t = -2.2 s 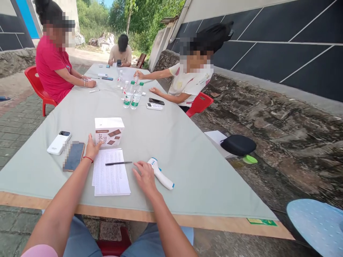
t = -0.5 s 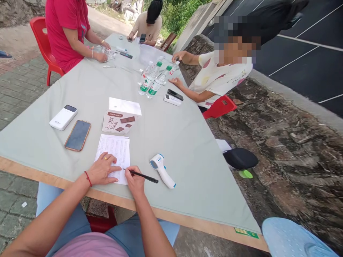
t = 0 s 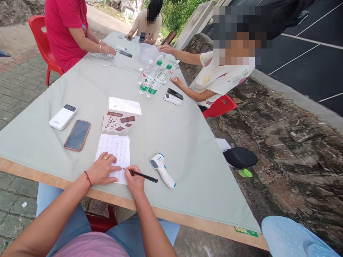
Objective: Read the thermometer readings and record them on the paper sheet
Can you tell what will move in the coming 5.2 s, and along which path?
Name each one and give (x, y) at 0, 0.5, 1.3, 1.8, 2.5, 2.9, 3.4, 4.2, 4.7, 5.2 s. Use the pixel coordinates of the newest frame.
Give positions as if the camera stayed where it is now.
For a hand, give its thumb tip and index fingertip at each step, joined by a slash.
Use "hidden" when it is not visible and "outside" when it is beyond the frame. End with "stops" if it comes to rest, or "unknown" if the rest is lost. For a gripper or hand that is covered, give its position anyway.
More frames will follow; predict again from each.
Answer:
white and brown Super Meal box: (121, 118) (121, 118) (121, 118) (121, 118) (121, 118) (121, 118) (117, 126) (111, 142) (114, 142) (114, 143)
black pen: (140, 175) (141, 174) (142, 175) (142, 175) (144, 175) (130, 162) (135, 148) (135, 148) hidden hidden
white and blue infrared thermometer: (162, 170) (162, 170) (162, 170) (162, 170) (162, 170) (162, 170) (158, 162) (144, 162) (127, 151) (126, 152)
left hand: (118, 180)/(121, 169) (117, 180)/(122, 169) (117, 180)/(121, 169) (118, 180)/(121, 169) (118, 180)/(121, 169) (112, 160)/(111, 154) unknown
right hand: (127, 169)/(126, 171) (127, 169)/(127, 171) (128, 170)/(128, 171) (128, 170)/(128, 172) (130, 169)/(130, 171) (133, 157)/(129, 152) (151, 163)/(158, 156) (135, 166)/(130, 165) (122, 153)/(117, 155) (121, 153)/(117, 156)

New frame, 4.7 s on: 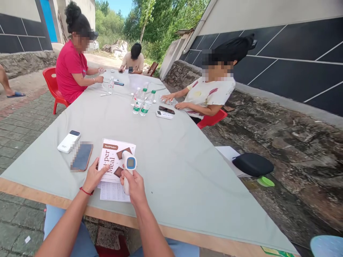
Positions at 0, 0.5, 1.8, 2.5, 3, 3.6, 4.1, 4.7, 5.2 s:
white and brown Super Meal box: (116, 161) (117, 161) (122, 136) stops
black pen: hidden hidden (124, 161) (152, 194) (147, 193) stops
white and blue infrared thermometer: (128, 168) (128, 168) (165, 184) stops
left hand: (110, 165)/(107, 158) (110, 165)/(107, 159) (111, 144)/(106, 136) (127, 202)/(128, 193) (126, 201)/(128, 192) unknown
right hand: (124, 170)/(120, 172) (123, 170)/(121, 173) (133, 167)/(132, 162) (137, 188)/(136, 186) (133, 191)/(132, 192) stops

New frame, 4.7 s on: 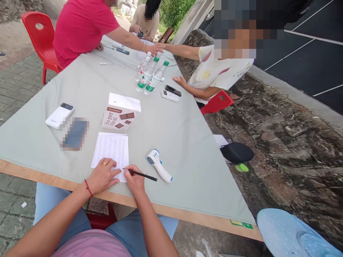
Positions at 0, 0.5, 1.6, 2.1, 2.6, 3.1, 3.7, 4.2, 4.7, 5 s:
white and brown Super Meal box: (120, 113) (120, 113) (120, 113) (120, 113) (118, 113) (109, 135) (113, 145) (112, 145) (113, 142) (119, 108)
black pen: (140, 173) (140, 174) (146, 178) (118, 149) (120, 145) stops
white and blue infrared thermometer: (158, 165) (158, 165) (158, 165) (158, 165) (152, 158) (148, 163) (125, 155) (125, 155) (140, 168) (155, 171)
left hand: (118, 180)/(121, 172) (118, 180)/(121, 171) (118, 180)/(121, 171) (100, 152)/(97, 158) (113, 123)/(107, 111) (99, 141)/(95, 136) (104, 151)/(101, 145) (104, 152)/(101, 145) (101, 148)/(95, 138) (109, 119)/(102, 111)
right hand: (127, 170)/(125, 172) (127, 170)/(126, 171) (131, 168)/(129, 167) (130, 153)/(126, 151) (151, 164)/(154, 160) (140, 168)/(134, 168) (119, 157)/(117, 163) (119, 158)/(116, 161) (131, 171)/(128, 178) (144, 174)/(137, 179)

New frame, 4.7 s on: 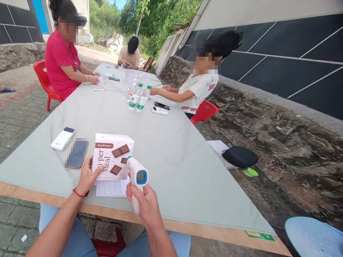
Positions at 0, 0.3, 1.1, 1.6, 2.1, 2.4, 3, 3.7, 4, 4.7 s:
white and brown Super Meal box: (113, 158) (115, 128) (118, 133) stops
black pen: (119, 160) (119, 160) (119, 160) (118, 161) (144, 182) (139, 182) stops
white and blue infrared thermometer: (137, 179) (150, 180) (148, 166) (152, 170) stops
left hand: (103, 164)/(97, 155) (108, 137)/(102, 131) (108, 166)/(104, 151) (120, 193)/(121, 184) (121, 194)/(123, 185) unknown
right hand: (130, 183)/(129, 191) (142, 185)/(137, 191) (147, 172)/(150, 166) (127, 165)/(126, 167) (129, 182)/(129, 181) (127, 184)/(127, 185) stops

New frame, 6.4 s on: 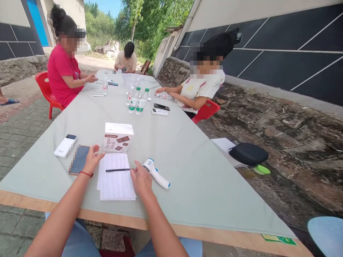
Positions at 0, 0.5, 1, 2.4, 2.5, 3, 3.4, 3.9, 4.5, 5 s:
white and brown Super Meal box: (118, 138) (118, 137) (114, 150) (116, 152) (116, 152) (116, 130) (111, 133) (115, 135) stops
black pen: (119, 170) (118, 171) (118, 171) (118, 171) (118, 171) (118, 171) (118, 171) (118, 171) (150, 187) (144, 192)
white and blue infrared thermometer: (156, 173) (152, 168) (127, 171) (127, 176) (130, 176) (158, 185) (150, 172) (154, 175) stops
left hand: (105, 153)/(99, 146) (113, 145)/(107, 137) (107, 154)/(106, 150) (110, 157)/(105, 151) (110, 158)/(105, 151) (111, 138)/(105, 131) (106, 142)/(95, 134) (122, 198)/(125, 192) (123, 200)/(128, 195) (124, 203)/(129, 193)
right hand: (134, 170)/(135, 162) (150, 172)/(152, 168) (121, 173)/(121, 179) (122, 179)/(122, 184) (124, 181)/(123, 186) (150, 192)/(146, 200) (148, 180)/(151, 173) (139, 173)/(138, 167) (140, 183)/(140, 184) (134, 192)/(134, 193)

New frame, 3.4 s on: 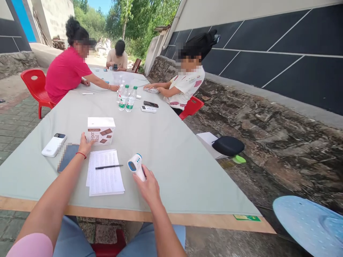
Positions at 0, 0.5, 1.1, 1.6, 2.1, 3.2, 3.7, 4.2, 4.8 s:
black pen: (109, 166) (109, 166) (134, 180) (131, 186) (130, 186) (133, 187) (134, 187) stops
left hand: (96, 141)/(86, 133) (111, 193)/(114, 187) (112, 195)/(118, 190) (114, 198)/(118, 189) stops
right hand: (135, 175)/(138, 168) (128, 169)/(127, 164) (128, 178)/(128, 179) (123, 187)/(123, 188) stops

